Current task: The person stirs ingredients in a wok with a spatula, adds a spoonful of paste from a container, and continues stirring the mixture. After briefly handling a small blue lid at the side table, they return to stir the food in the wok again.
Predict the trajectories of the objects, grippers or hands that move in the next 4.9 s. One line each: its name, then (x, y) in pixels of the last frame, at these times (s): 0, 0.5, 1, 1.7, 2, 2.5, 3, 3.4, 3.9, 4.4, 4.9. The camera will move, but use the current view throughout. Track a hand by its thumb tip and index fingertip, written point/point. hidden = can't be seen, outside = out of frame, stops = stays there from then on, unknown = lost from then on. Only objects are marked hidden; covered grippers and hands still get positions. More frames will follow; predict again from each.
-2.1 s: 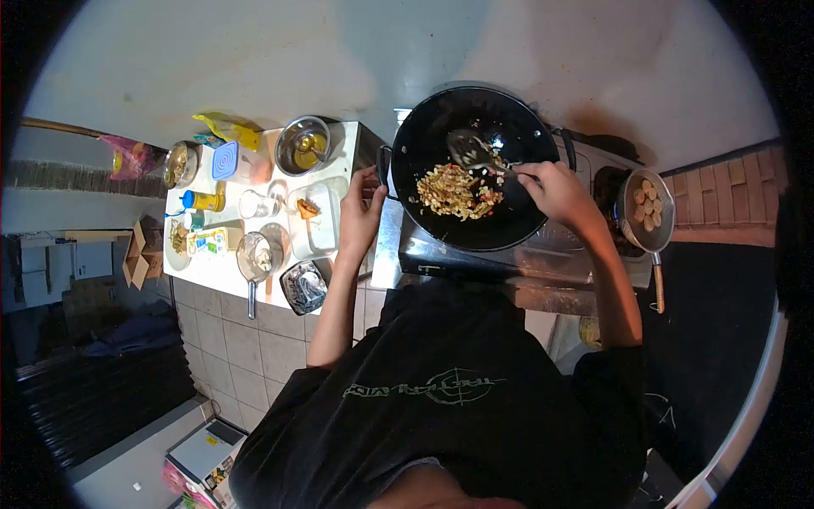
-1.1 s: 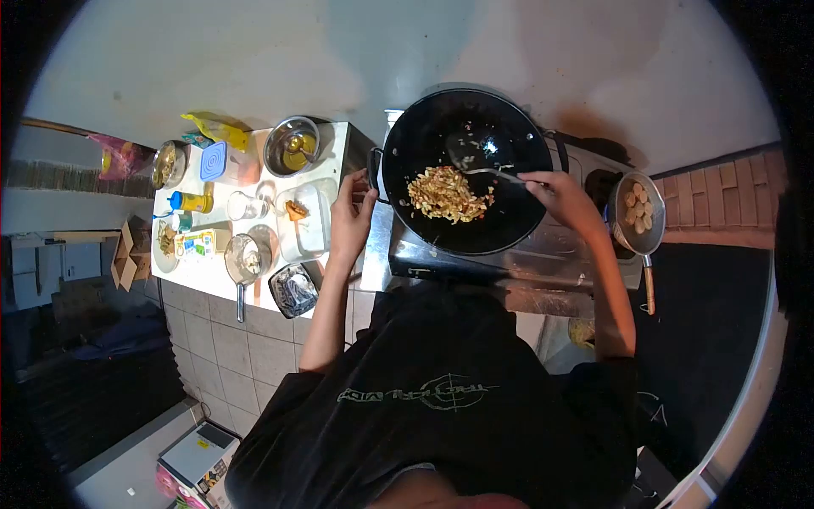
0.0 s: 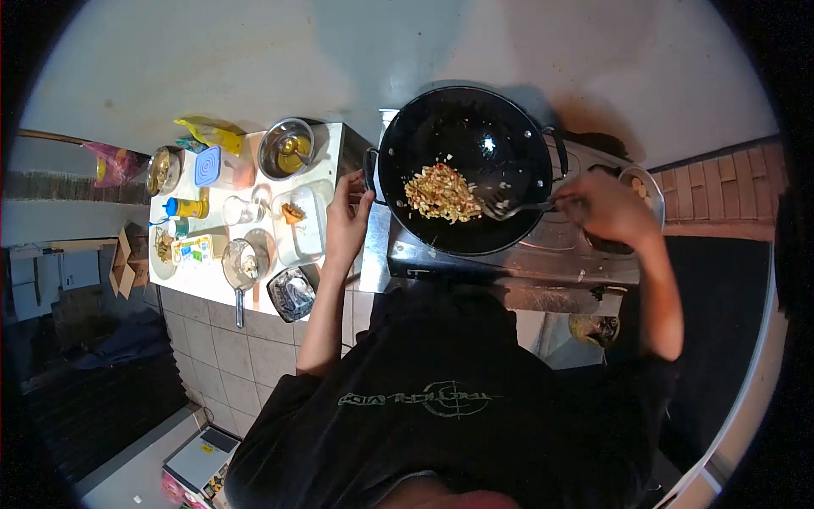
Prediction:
slotted metal spatula with gray handle: (523, 207) (511, 170) (491, 125) (435, 127) (482, 111) (442, 120) (450, 154) (474, 181) (473, 184) (496, 161) (510, 156)
right hand: (561, 204)/(554, 194) (535, 158)/(533, 154) (528, 114)/(515, 105) (481, 109)/(463, 103) (530, 102)/(517, 87) (495, 117)/(482, 111) (495, 139)/(477, 135) (518, 191)/(491, 169) (520, 207)/(494, 175) (545, 199)/(521, 162) (561, 194)/(536, 163)

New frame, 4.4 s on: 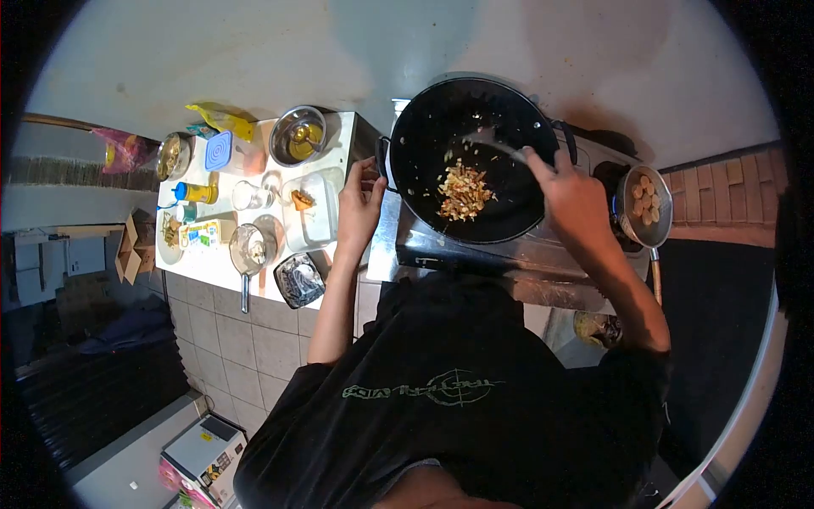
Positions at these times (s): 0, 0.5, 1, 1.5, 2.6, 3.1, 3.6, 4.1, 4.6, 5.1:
slotted metal spatula with gray handle: (507, 149) (521, 146) (522, 144) (484, 143) (494, 189) (502, 190) (504, 163) (489, 124) (450, 96) (525, 136)
right hand: (555, 187)/(532, 150) (571, 186)/(546, 154) (571, 182)/(550, 148) (524, 130)/(515, 130) (526, 247)/(513, 206) (531, 245)/(521, 201) (537, 180)/(539, 173) (533, 117)/(528, 111) (488, 81)/(476, 78) (544, 101)/(540, 95)

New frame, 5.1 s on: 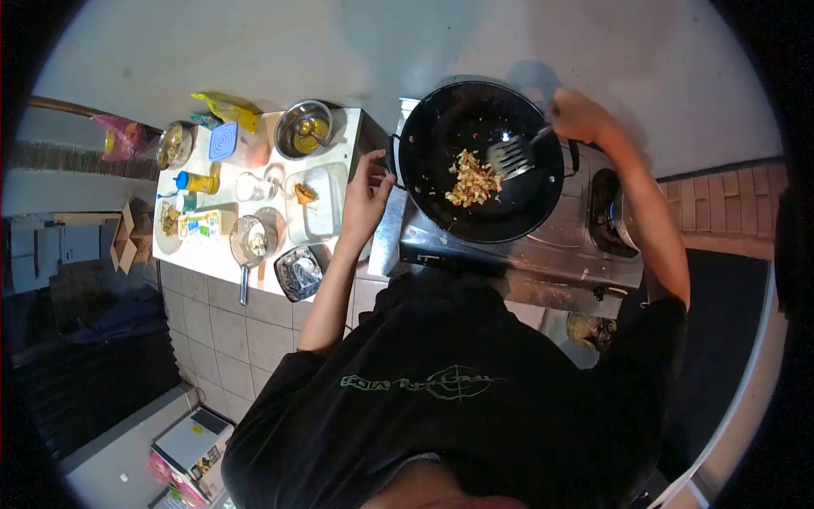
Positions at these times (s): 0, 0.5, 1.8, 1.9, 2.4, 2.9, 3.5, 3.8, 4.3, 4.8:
slotted metal spatula with gray handle: (532, 141) (475, 128) (489, 213) (485, 207) (468, 199) (493, 176) (505, 161) (466, 186) (486, 196) (527, 153)
right hand: (552, 109)/(548, 103) (515, 111)/(507, 104) (532, 270)/(515, 229) (517, 265)/(503, 225) (487, 251)/(485, 210) (517, 214)/(513, 182) (529, 195)/(525, 169) (488, 219)/(487, 193) (508, 236)/(500, 205) (571, 151)/(566, 165)

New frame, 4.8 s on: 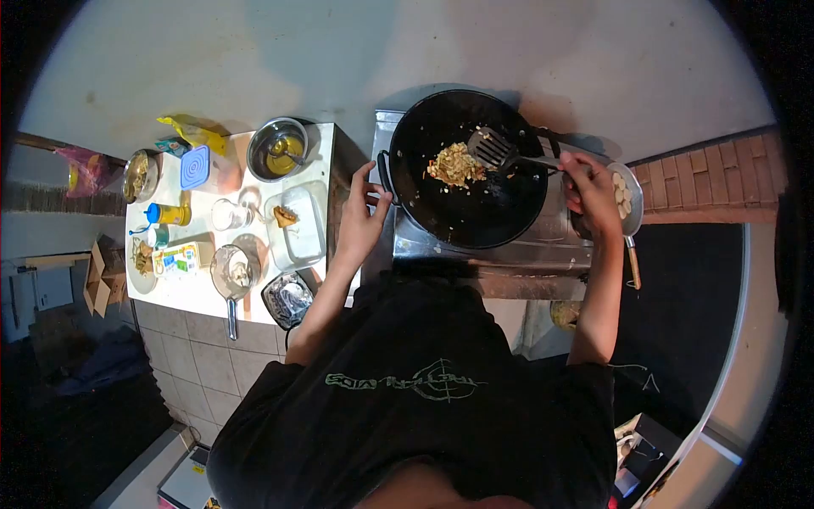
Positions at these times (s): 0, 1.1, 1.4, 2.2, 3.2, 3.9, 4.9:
slotted metal spatula with gray handle: (523, 159) (528, 149) (496, 146) (512, 158) (488, 114) (515, 146) (490, 149)
right hand: (565, 155)/(560, 168) (536, 153)/(536, 146) (513, 150)/(512, 142) (530, 152)/(529, 154) (507, 124)/(497, 119) (530, 132)/(526, 136) (515, 149)/(515, 144)

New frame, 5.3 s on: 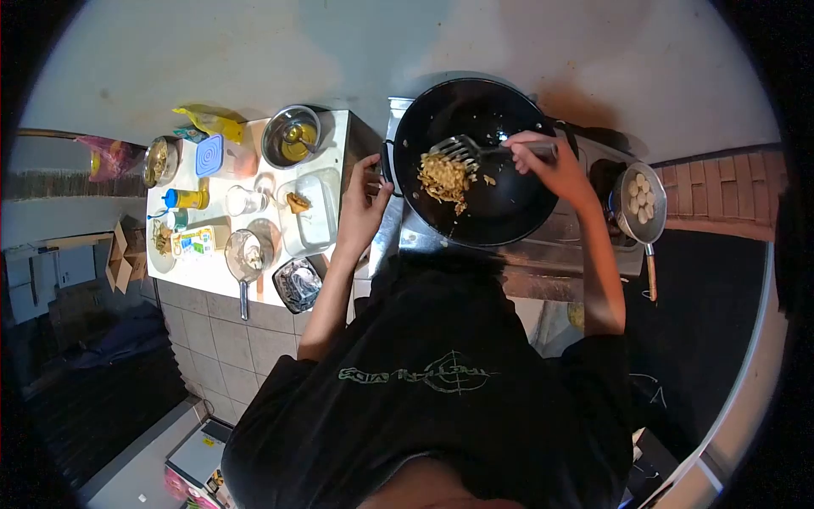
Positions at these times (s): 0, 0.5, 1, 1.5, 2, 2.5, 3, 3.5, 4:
slotted metal spatula with gray handle: (488, 150) (501, 160) (515, 180) (501, 200) (481, 170) (491, 161) (512, 182) (497, 199) (467, 164)
right hand: (516, 148)/(511, 147) (529, 147)/(525, 156) (528, 160)/(537, 176) (513, 160)/(516, 185) (500, 145)/(498, 169) (514, 142)/(510, 164) (523, 154)/(525, 182) (500, 162)/(509, 196) (475, 151)/(469, 167)

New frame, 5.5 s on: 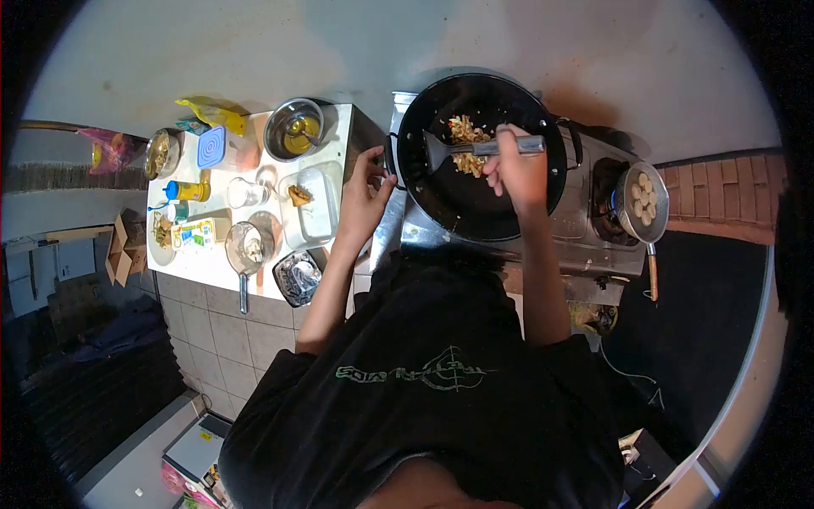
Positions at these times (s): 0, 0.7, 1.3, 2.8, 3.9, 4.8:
slotted metal spatula with gray handle: (472, 149) (506, 127) (510, 122) (483, 110) (498, 127) (504, 152)
right hand: (502, 127)/(489, 142) (539, 118)/(526, 122) (552, 120)/(535, 121) (479, 120)/(474, 102) (510, 129)/(506, 121) (532, 131)/(529, 146)

